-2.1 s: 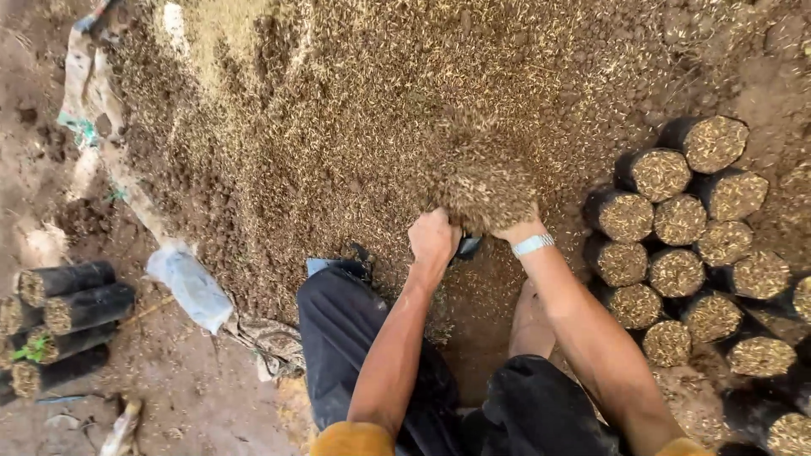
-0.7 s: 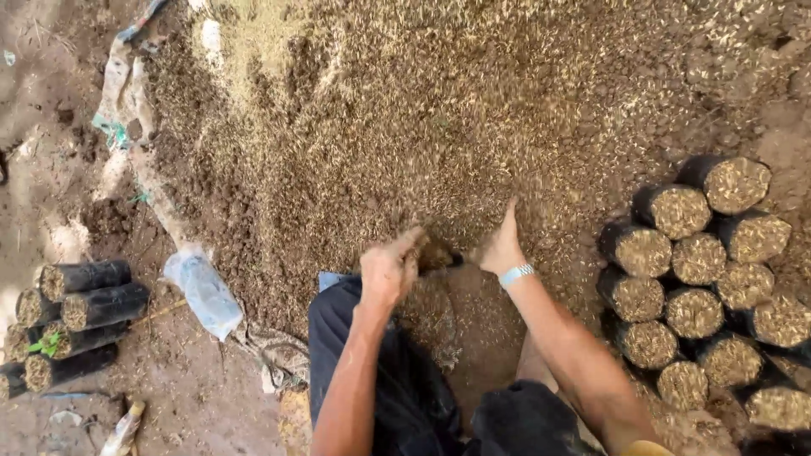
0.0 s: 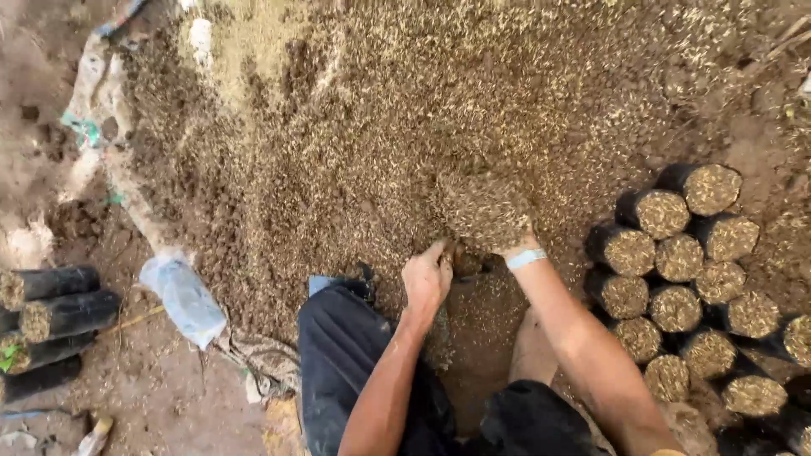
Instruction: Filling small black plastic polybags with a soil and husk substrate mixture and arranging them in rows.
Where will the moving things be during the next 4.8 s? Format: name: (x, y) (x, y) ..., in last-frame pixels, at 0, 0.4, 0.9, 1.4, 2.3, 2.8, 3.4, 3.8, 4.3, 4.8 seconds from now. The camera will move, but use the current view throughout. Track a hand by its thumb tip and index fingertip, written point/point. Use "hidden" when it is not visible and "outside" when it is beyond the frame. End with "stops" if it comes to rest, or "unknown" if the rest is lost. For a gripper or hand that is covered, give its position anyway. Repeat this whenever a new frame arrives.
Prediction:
left hand: (445, 263)/(450, 243) (442, 262)/(449, 245) (440, 269)/(450, 247) (461, 200)/(428, 183) (435, 243)/(440, 246) (412, 253)/(415, 245) (412, 249)/(419, 240) (466, 250)/(468, 236) (378, 211)/(380, 212) (470, 214)/(463, 195)
right hand: (511, 192)/(484, 206) (502, 227)/(482, 229) (460, 266)/(465, 266) (485, 156)/(488, 167) (509, 215)/(495, 218) (471, 221)/(479, 200) (484, 199)/(497, 207) (470, 233)/(480, 235) (504, 256)/(503, 282) (493, 183)/(483, 190)

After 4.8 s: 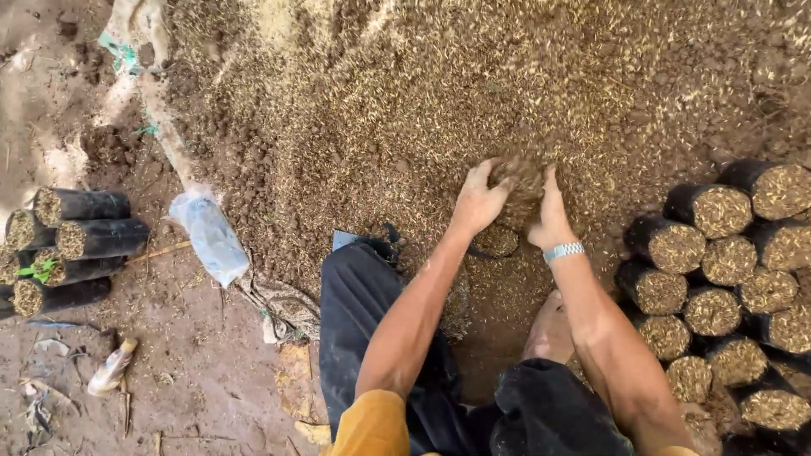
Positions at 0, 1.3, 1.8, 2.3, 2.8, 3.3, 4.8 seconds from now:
left hand: (512, 181)/(507, 160) (466, 234)/(473, 229) (468, 234)/(470, 229) (486, 255)/(477, 242) (487, 263)/(486, 258) (502, 233)/(497, 243) (497, 180)/(491, 171)
right hand: (544, 149)/(527, 157) (497, 237)/(514, 231) (512, 236)/(520, 232) (515, 243)/(512, 235) (507, 249)/(509, 235) (525, 221)/(520, 209) (543, 194)/(544, 202)

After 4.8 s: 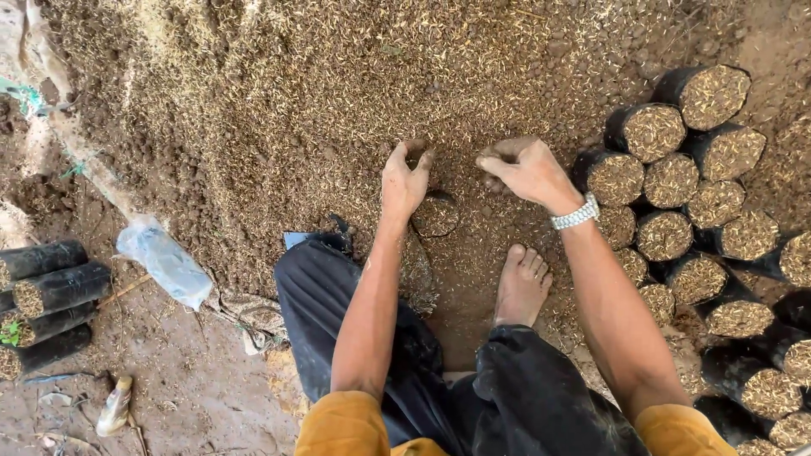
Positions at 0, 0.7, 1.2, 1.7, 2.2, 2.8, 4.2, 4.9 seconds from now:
black polybag of soil and husk mix: (435, 214) (435, 214) (435, 214) (443, 216) (444, 216) (445, 221) (437, 204) (450, 208)
left hand: (431, 155)/(424, 146) (434, 151)/(398, 125) (466, 136)/(466, 111) (426, 197)/(431, 179) (425, 210)/(424, 179) (427, 203)/(422, 193) (464, 226)/(417, 180) (477, 226)/(428, 181)
right hand: (479, 161)/(484, 169) (500, 65)/(518, 68) (500, 104)/(478, 120) (465, 171)/(448, 167) (453, 219)/(468, 200) (458, 204)/(473, 210) (528, 114)/(492, 160) (489, 147)/(470, 153)

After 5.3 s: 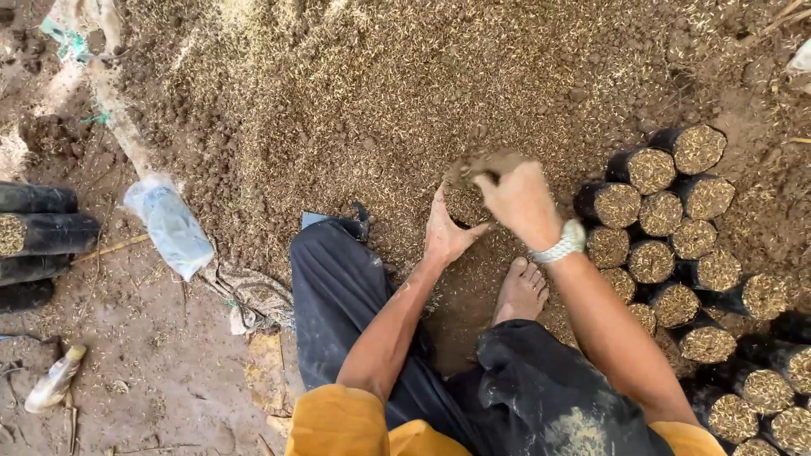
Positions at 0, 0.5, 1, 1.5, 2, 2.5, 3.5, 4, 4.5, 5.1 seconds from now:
black polybag of soil and husk mix: (468, 203) (495, 202) (493, 208) (473, 201) (479, 210) (474, 211) (480, 214) (474, 219) (476, 211) (475, 212)
left hand: (491, 224)/(446, 181) (505, 212)/(502, 202) (516, 211)/(507, 177) (439, 193)/(446, 174) (452, 215)/(446, 188) (434, 199)/(442, 178) (480, 246)/(450, 191) (469, 242)/(456, 189) (470, 206)/(448, 212) (467, 205)/(443, 200)
right hand: (470, 170)/(476, 175) (511, 175)/(516, 174) (520, 178)/(518, 186) (509, 161)/(478, 167) (524, 182)/(482, 176) (530, 170)/(510, 171) (523, 181)/(480, 175) (508, 176)/(463, 180) (482, 204)/(508, 228) (539, 134)/(558, 124)

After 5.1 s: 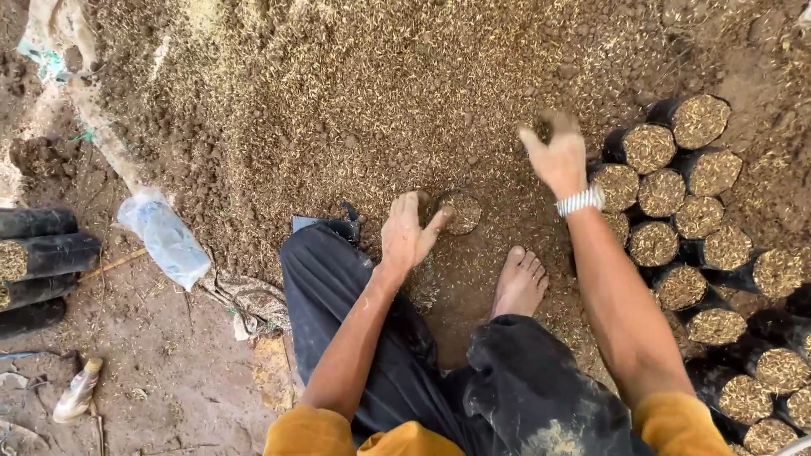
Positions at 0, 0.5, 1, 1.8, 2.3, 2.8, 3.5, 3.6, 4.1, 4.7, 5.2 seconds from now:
black polybag of soil and husk mix: (459, 213) (450, 211) (454, 219) (458, 209) (458, 209) (454, 211) (448, 213) (453, 212) (455, 216) (464, 223) (635, 276)
left hand: (450, 207)/(426, 202) (469, 235)/(433, 190) (475, 244)/(432, 185) (449, 163)/(446, 164) (450, 183)/(427, 152) (496, 167)/(477, 127) (447, 194)/(413, 197) (444, 204)/(421, 212) (444, 206)/(426, 229) (468, 244)/(444, 194) (610, 294)/(599, 225)
right hand: (521, 127)/(542, 113) (498, 165)/(498, 142) (455, 189)/(449, 177) (502, 196)/(505, 186) (496, 199)/(499, 195) (493, 201)/(498, 196) (473, 187)/(492, 200) (464, 196)/(484, 204) (470, 205)/(484, 221) (479, 253)/(496, 213) (550, 268)/(603, 252)

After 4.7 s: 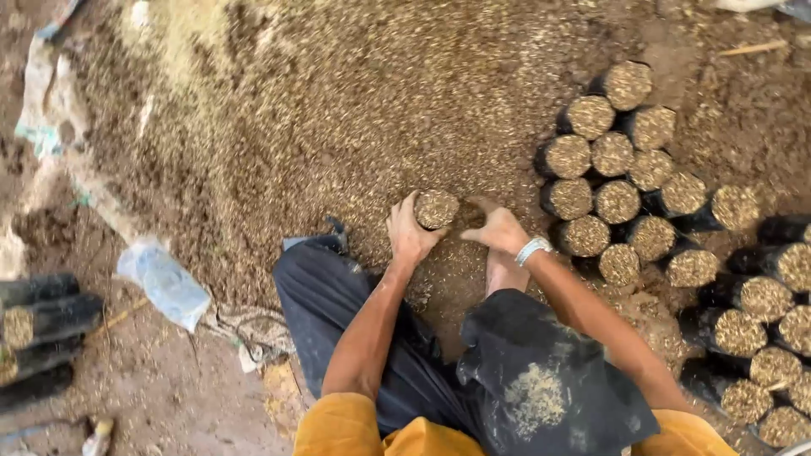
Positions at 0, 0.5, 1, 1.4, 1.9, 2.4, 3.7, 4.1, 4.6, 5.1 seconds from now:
black polybag of soil and husk mix: (436, 210) (608, 225) (769, 413) (749, 417) (767, 383) stops
black polybag of soil and husk mix: (689, 266) (689, 266) (689, 266) (689, 266) (689, 266) (673, 288) outside outside outside outside
black polybag of soil and husk mix: (730, 209) (730, 209) (730, 209) (730, 209) (730, 209) (730, 209) (671, 222) (669, 226) (715, 243) outside
left hand: (447, 232)/(418, 191) (578, 247)/(556, 188) (622, 344)/(629, 317) (602, 342)/(601, 318) (597, 332)/(599, 309) (631, 290)/(640, 271) (646, 245)/(664, 194) (645, 250)/(663, 197) (679, 263)/(706, 213) (790, 364)/outside
right hand: (460, 239)/(469, 200) (525, 238)/(571, 214) (665, 356)/(712, 402) (661, 357)/(647, 397) (640, 343)/(624, 385) (634, 310)/(694, 282) (803, 287)/outside outside (784, 308)/outside (746, 320)/(802, 334)

